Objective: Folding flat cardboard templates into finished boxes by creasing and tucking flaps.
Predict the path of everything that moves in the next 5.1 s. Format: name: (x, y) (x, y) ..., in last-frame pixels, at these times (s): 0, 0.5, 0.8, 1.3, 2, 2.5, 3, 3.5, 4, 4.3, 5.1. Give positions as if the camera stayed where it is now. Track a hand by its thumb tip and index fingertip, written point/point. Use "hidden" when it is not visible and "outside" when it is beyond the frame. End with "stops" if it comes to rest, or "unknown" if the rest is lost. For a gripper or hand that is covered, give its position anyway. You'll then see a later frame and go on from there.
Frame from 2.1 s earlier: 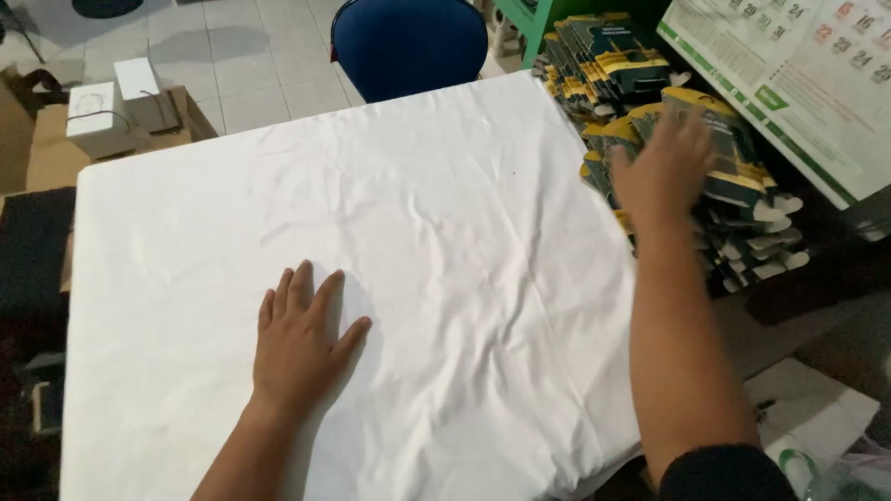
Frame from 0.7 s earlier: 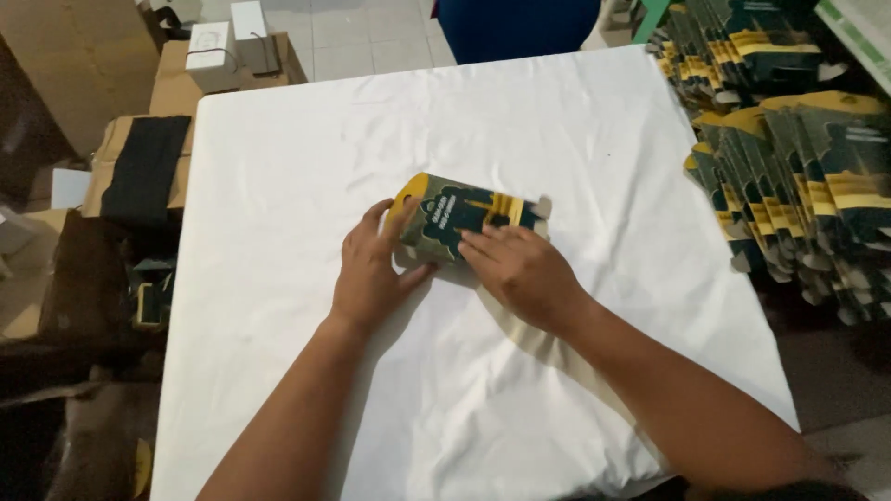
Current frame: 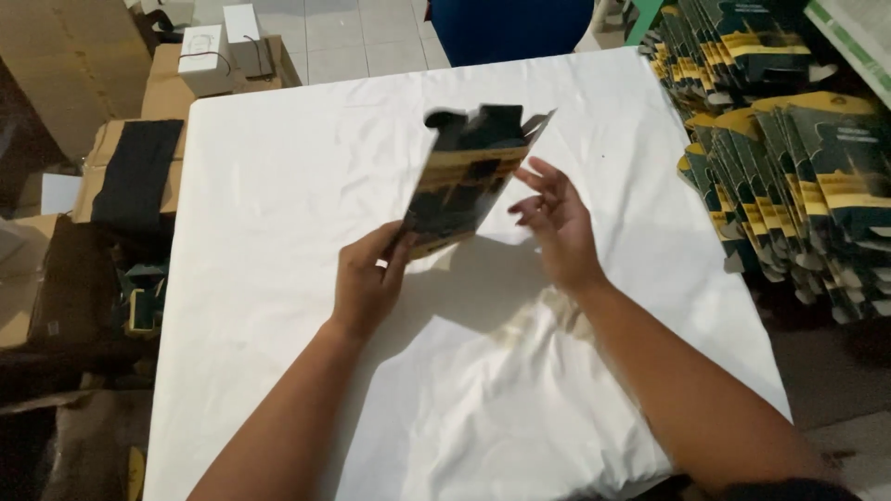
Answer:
green and yellow cardboard gift box: (464, 184) (472, 205) (461, 214) (451, 215) (435, 201) (421, 206) (413, 205) (406, 202) (424, 184) (423, 179) (402, 179)
left hand: (409, 236)/(416, 229) (475, 283)/(449, 207) (489, 303)/(422, 167) (475, 279)/(396, 173) (475, 246)/(373, 177) (454, 253)/(351, 186) (372, 210)/(370, 203) (357, 188)/(361, 164) (446, 232)/(423, 199) (433, 218)/(414, 191) (434, 226)/(419, 219)
right hand: (524, 207)/(537, 163) (463, 187)/(442, 151) (464, 168)/(418, 163) (476, 160)/(465, 141) (446, 220)/(448, 185) (436, 194)/(426, 185) (436, 196)/(439, 182) (449, 198)/(433, 179) (455, 209)/(438, 168) (435, 194)/(442, 158) (426, 217)/(437, 210)

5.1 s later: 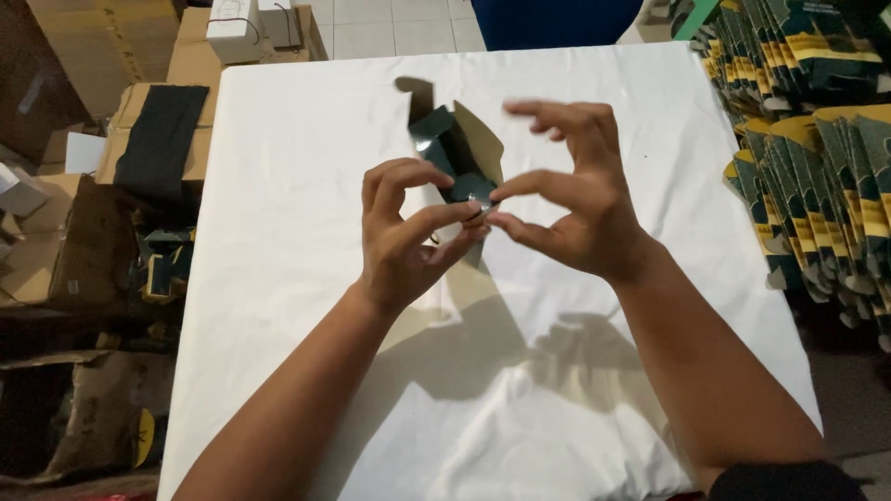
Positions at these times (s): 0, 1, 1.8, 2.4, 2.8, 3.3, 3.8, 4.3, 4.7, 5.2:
green and yellow cardboard gift box: (454, 164) (470, 185) (469, 192) (442, 189) (464, 188) (490, 206) stops
left hand: (486, 216)/(472, 208) (466, 206)/(472, 207) (468, 202)/(451, 205) (445, 210)/(348, 131) (452, 209)/(399, 154) (476, 229)/(464, 207) (471, 229)/(458, 196) (472, 231)/(460, 211) (470, 224)/(467, 208) (466, 223)/(472, 208)
right hand: (482, 206)/(493, 200) (503, 202)/(493, 187) (506, 211)/(482, 171) (492, 210)/(477, 179) (506, 209)/(486, 190) (492, 216)/(484, 196) (512, 178)/(509, 186) (500, 210)/(494, 220) (491, 227)/(502, 227) (488, 226)/(496, 223)

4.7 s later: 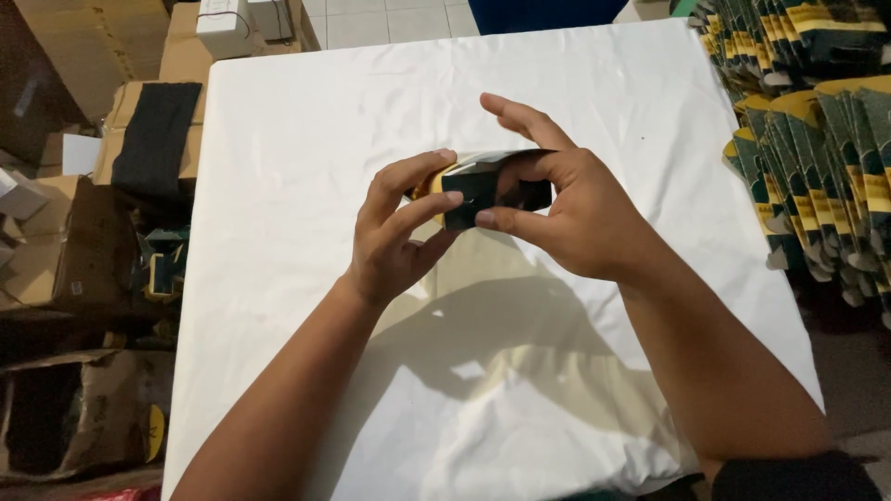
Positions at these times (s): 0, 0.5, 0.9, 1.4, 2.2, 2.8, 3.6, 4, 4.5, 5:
green and yellow cardboard gift box: (484, 191) (479, 188) (483, 176) (462, 174) (471, 207) (470, 201) (473, 200) (480, 203) (456, 179) (476, 193)
left hand: (460, 212)/(455, 196) (455, 211)/(460, 195) (452, 206)/(443, 175) (431, 181)/(427, 138) (503, 265)/(468, 201) (501, 257)/(449, 201) (504, 251)/(453, 201) (510, 255)/(460, 204) (493, 253)/(431, 186) (464, 214)/(454, 197)
right hand: (480, 215)/(492, 214) (478, 214)/(485, 210) (482, 213)/(477, 145) (506, 163)/(489, 150) (488, 228)/(473, 132) (476, 217)/(476, 165) (477, 190)/(481, 160) (490, 181)/(480, 170) (452, 253)/(472, 133) (511, 220)/(480, 184)

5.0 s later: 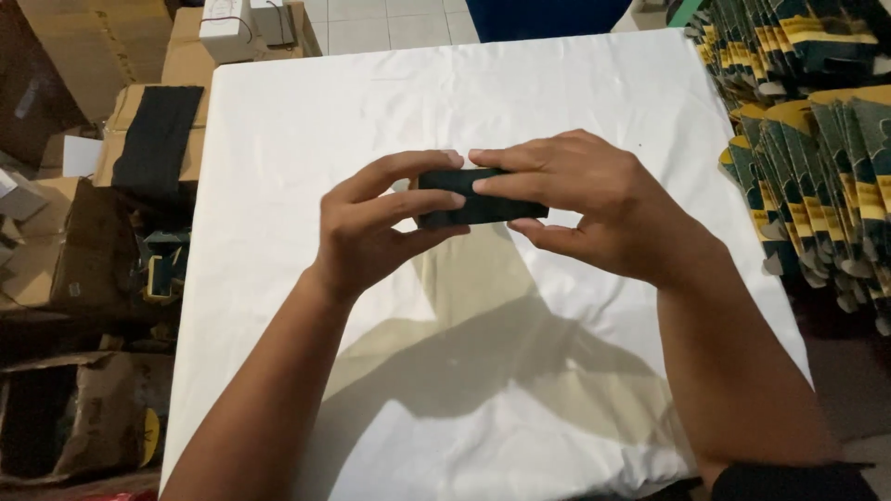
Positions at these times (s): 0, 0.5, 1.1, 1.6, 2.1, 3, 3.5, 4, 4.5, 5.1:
green and yellow cardboard gift box: (477, 198) (481, 190) (503, 137) (466, 205) (463, 196) (482, 227) stops
left hand: (466, 218)/(456, 201) (458, 216)/(436, 177) (446, 244)/(429, 137) (522, 252)/(384, 150) (499, 235)/(415, 153) (464, 227)/(458, 188) (461, 227)/(454, 201) (458, 225)/(455, 191) (453, 226)/(446, 207) (474, 231)/(456, 206)
right hand: (511, 224)/(482, 189) (529, 208)/(535, 176) (572, 121)/(591, 65) (488, 192)/(494, 176) (531, 219)/(519, 222) (499, 175)/(515, 171) (496, 217)/(502, 172) (499, 229)/(491, 188) (514, 214)/(522, 191) (503, 216)/(512, 205)

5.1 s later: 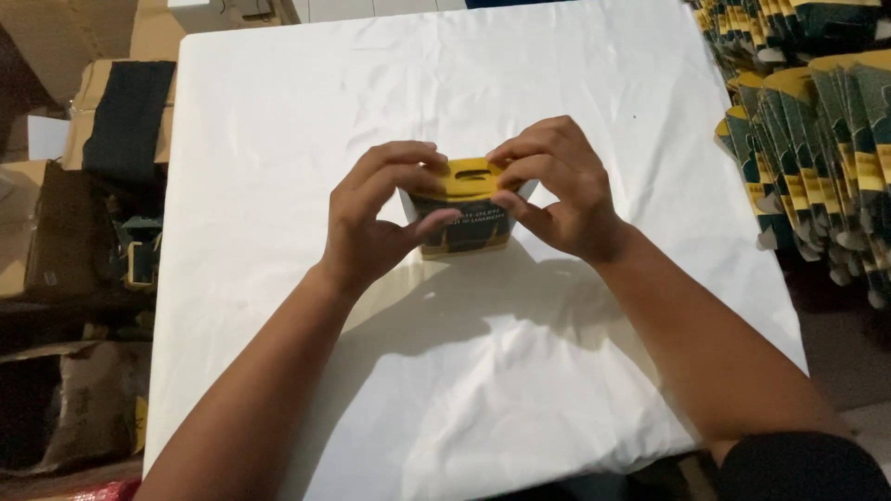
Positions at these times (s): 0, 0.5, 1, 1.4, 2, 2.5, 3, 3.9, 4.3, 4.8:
green and yellow cardboard gift box: (465, 209) (467, 207) (471, 216) (471, 216) (482, 240) (489, 287) (455, 157) (419, 142) (400, 163) (9, 314)
left hand: (460, 211)/(440, 185) (426, 178)/(437, 179) (394, 173)/(426, 198) (474, 223)/(445, 207) (482, 217)/(462, 198) (502, 237)/(482, 228) (399, 135)/(346, 127) (394, 141)/(419, 143) (455, 169)/(425, 161) (7, 346)/(16, 339)
right hand: (490, 194)/(499, 183) (494, 193)/(510, 192) (531, 169)/(516, 167) (507, 176)/(493, 166) (498, 176)/(502, 182) (529, 114)/(516, 107) (476, 173)/(490, 140) (478, 182)/(472, 164) (433, 253)/(454, 199) (436, 259)/(424, 209)

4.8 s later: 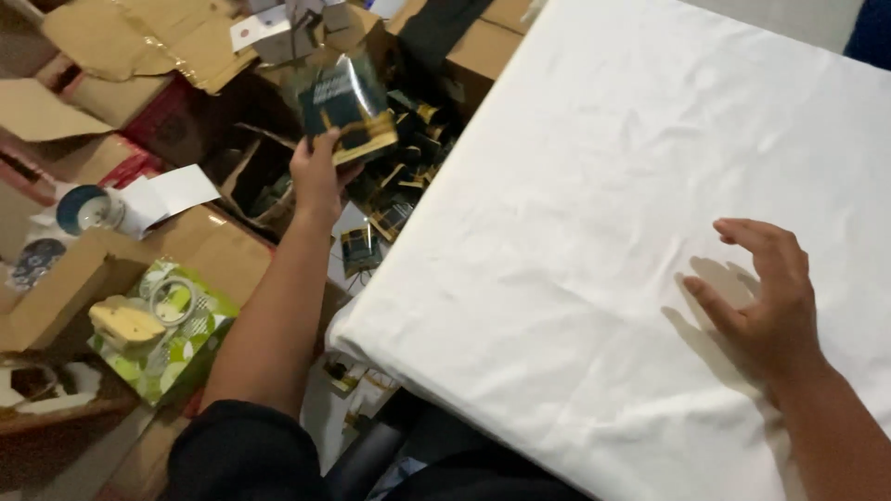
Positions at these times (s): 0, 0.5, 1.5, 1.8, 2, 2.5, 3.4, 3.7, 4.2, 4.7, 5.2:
green and yellow cardboard gift box: hidden hidden outside outside outside (816, 226) outside (847, 228) (817, 198) (830, 206) (840, 213)
left hand: (333, 129)/(332, 128) (399, 113)/(382, 93) (745, 286)/(759, 248) (745, 286)/(756, 251) (751, 284)/(773, 214) (730, 236)/(779, 221) (764, 299)/(813, 226) (782, 341)/(813, 150) (793, 290)/(731, 146) (797, 260)/(840, 210) (796, 207)/(793, 181)
right hand: (692, 278)/(721, 228) (679, 280)/(698, 240) outside outside outside (760, 293)/(807, 250) outside outside (874, 240)/(869, 212) (856, 232)/(867, 214) (867, 236)/(888, 224)

